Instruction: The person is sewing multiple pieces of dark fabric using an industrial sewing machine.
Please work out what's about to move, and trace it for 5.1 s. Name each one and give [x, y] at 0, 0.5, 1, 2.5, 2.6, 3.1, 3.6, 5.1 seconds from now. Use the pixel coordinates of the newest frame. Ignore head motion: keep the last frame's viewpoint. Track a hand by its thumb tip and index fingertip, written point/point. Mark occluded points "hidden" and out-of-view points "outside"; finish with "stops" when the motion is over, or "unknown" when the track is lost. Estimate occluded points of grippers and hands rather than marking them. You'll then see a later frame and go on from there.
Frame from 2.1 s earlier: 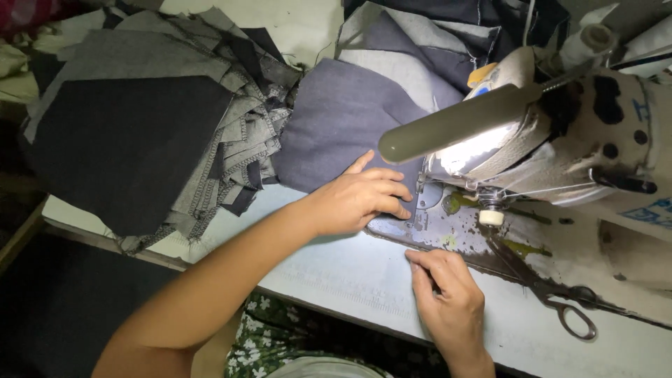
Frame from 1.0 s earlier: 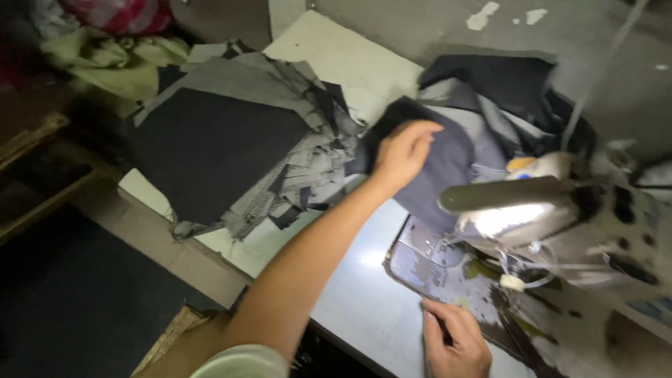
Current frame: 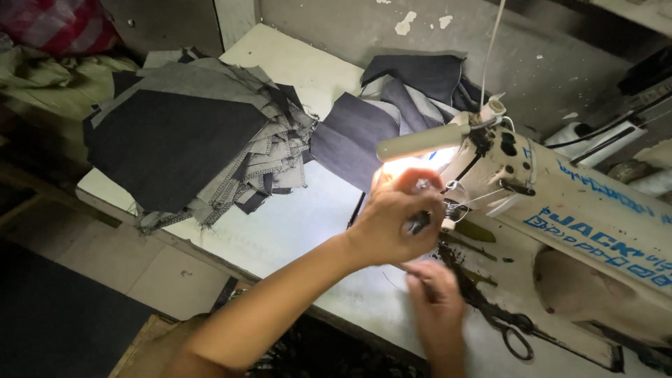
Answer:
metal scissors: [494, 313] [494, 313] [494, 313] [494, 313] [494, 313] [497, 312] [441, 291] [491, 300]
white sewing thread: [445, 200] [461, 204] [434, 218] [417, 248] [428, 267] [394, 217] [385, 221] [399, 216]
left hand: [437, 229]/[439, 225] [451, 186]/[468, 182] [406, 268]/[401, 266] [400, 231]/[414, 226] [424, 270]/[440, 265] [365, 238]/[373, 241] [381, 242]/[383, 239] [392, 215]/[389, 220]
right hand: [412, 279]/[406, 267] [430, 268]/[425, 257] [446, 243]/[442, 221] [423, 276]/[419, 278] [435, 303]/[428, 301] [462, 294]/[469, 274] [398, 273]/[410, 277] unknown

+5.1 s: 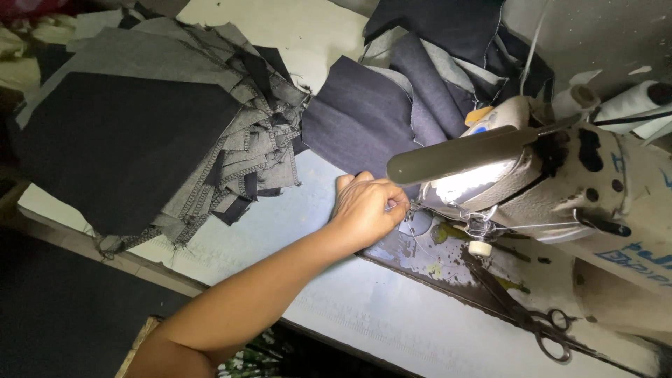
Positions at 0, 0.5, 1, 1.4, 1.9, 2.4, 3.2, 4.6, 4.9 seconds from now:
dark denim fabric piece: [121, 145] [121, 145] [121, 145] [121, 145] [121, 145] [121, 145] [118, 139] [326, 301] [303, 276]
white sewing thread: [411, 208] [415, 209] [414, 207] [419, 209] [422, 214] [447, 218] hidden hidden hidden
left hand: [403, 207]/[399, 212] [407, 209]/[405, 212] [407, 205]/[408, 215] [410, 205]/[412, 215] [415, 212]/[410, 216] [359, 207]/[372, 201] [148, 194]/[167, 186] [314, 225]/[311, 225] [372, 214]/[378, 204]

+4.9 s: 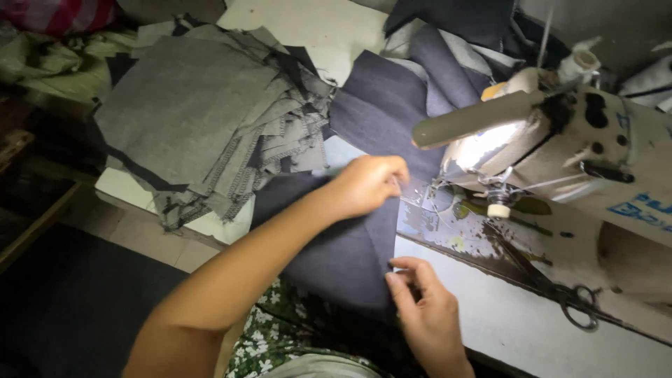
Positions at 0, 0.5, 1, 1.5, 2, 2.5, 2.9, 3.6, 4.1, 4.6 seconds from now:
dark denim fabric piece: [336, 247] [334, 237] [344, 223] [344, 219] [346, 217] [353, 213] [362, 180] [362, 175] [367, 152] [370, 119]
left hand: [397, 191]/[402, 182] [407, 252]/[415, 222] [418, 230]/[416, 218] [417, 221]/[414, 213] [391, 247]/[398, 239] [386, 256]/[407, 254] [401, 215]/[419, 217] [407, 238]/[428, 226] [389, 219]/[419, 226] [406, 181]/[424, 193]
right hand: [394, 278]/[395, 263] [441, 242]/[427, 223] [468, 227]/[455, 214] [458, 232]/[446, 221] [400, 273]/[422, 265] [427, 287]/[410, 273] [446, 250]/[423, 233] [410, 259]/[415, 253] [425, 253]/[419, 237] [426, 249]/[419, 238]

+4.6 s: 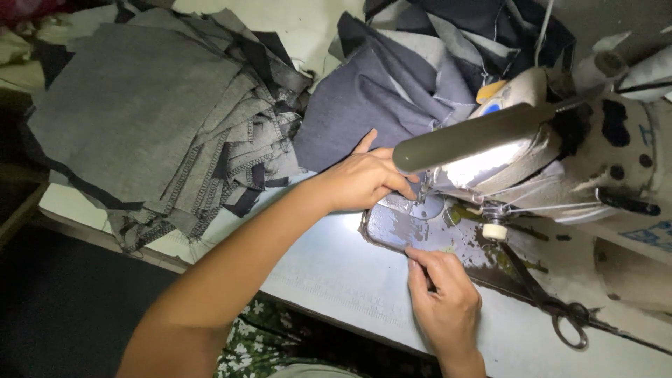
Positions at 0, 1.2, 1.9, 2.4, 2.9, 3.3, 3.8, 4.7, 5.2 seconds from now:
dark denim piece with gray reverse: [126, 107] [106, 110] [353, 299] [351, 288] [353, 288] [326, 281] [311, 261] [326, 229] [334, 219]
left hand: [393, 185]/[413, 198] [181, 126]/[189, 127] [297, 254]/[296, 248] [317, 207]/[329, 200] [326, 208]/[333, 200] [330, 192]/[334, 201] [397, 223]/[399, 225] [403, 220]/[408, 212] [384, 254]/[397, 246]
right hand: [416, 264]/[407, 253] [417, 275]/[407, 263] [473, 299]/[467, 286] [432, 246]/[428, 231] [408, 247]/[409, 232] [408, 268]/[407, 265] [376, 324]/[379, 301] [398, 287]/[399, 267] [421, 284]/[425, 275]

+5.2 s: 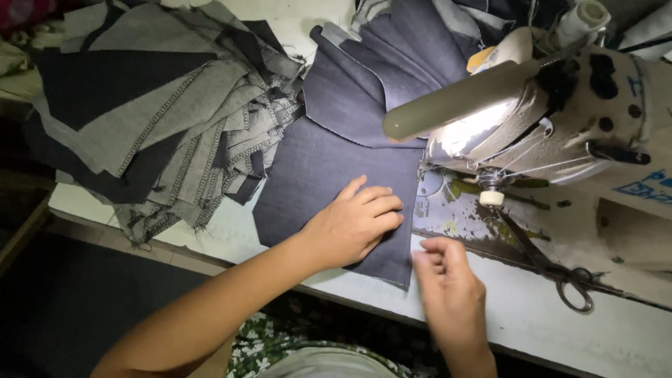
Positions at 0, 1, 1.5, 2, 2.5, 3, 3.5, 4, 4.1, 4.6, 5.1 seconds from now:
dark denim piece with gray reverse: [331, 200] [333, 197] [337, 160] [337, 129] [340, 102] [378, 84] [354, 84] stops
dark denim fabric piece: [107, 82] [107, 82] [107, 82] [107, 82] [107, 82] [107, 82] [99, 80] [134, 74] [116, 51] [333, 261] [347, 272]
left hand: [382, 230]/[394, 221] [378, 255]/[405, 244] [374, 229]/[402, 226] [374, 200]/[402, 206] [400, 139]/[417, 113] [432, 65]/[434, 41] [154, 108]/[155, 79] [43, 37]/[60, 27] outside [376, 335]/[392, 301] [318, 207]/[329, 200]
right hand: [420, 256]/[423, 248] [396, 287]/[397, 281] [410, 247]/[403, 238] [435, 253]/[415, 244] [434, 251]/[413, 244] [434, 254]/[410, 245] [430, 258]/[407, 252] [435, 260]/[412, 248] [432, 262]/[411, 249] [452, 267]/[441, 256] [401, 255]/[404, 241]

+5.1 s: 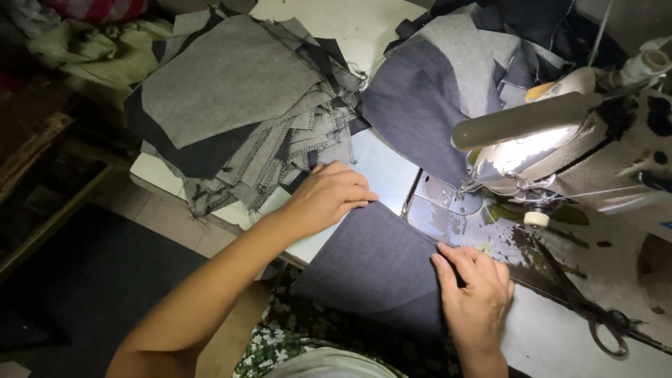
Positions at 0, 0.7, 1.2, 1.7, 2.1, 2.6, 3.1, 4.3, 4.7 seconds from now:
dark denim fabric piece: [380, 271] [363, 243] [358, 235] [365, 215] [368, 212] [376, 206] [379, 203] [392, 141] [398, 135]
left hand: [365, 204]/[376, 199] [412, 182]/[408, 183] [428, 223]/[439, 218] [434, 213]/[452, 200] [434, 205]/[453, 190] [419, 231]/[430, 233] [420, 240]/[440, 239] [411, 214]/[437, 224] [410, 200]/[439, 211]
right hand: [437, 261]/[441, 247] [420, 282]/[422, 268] [415, 296]/[416, 277] [423, 276]/[424, 258] [429, 269]/[430, 252] [454, 268]/[453, 257] [425, 286]/[430, 283] [453, 254]/[439, 232] [474, 240]/[454, 225]

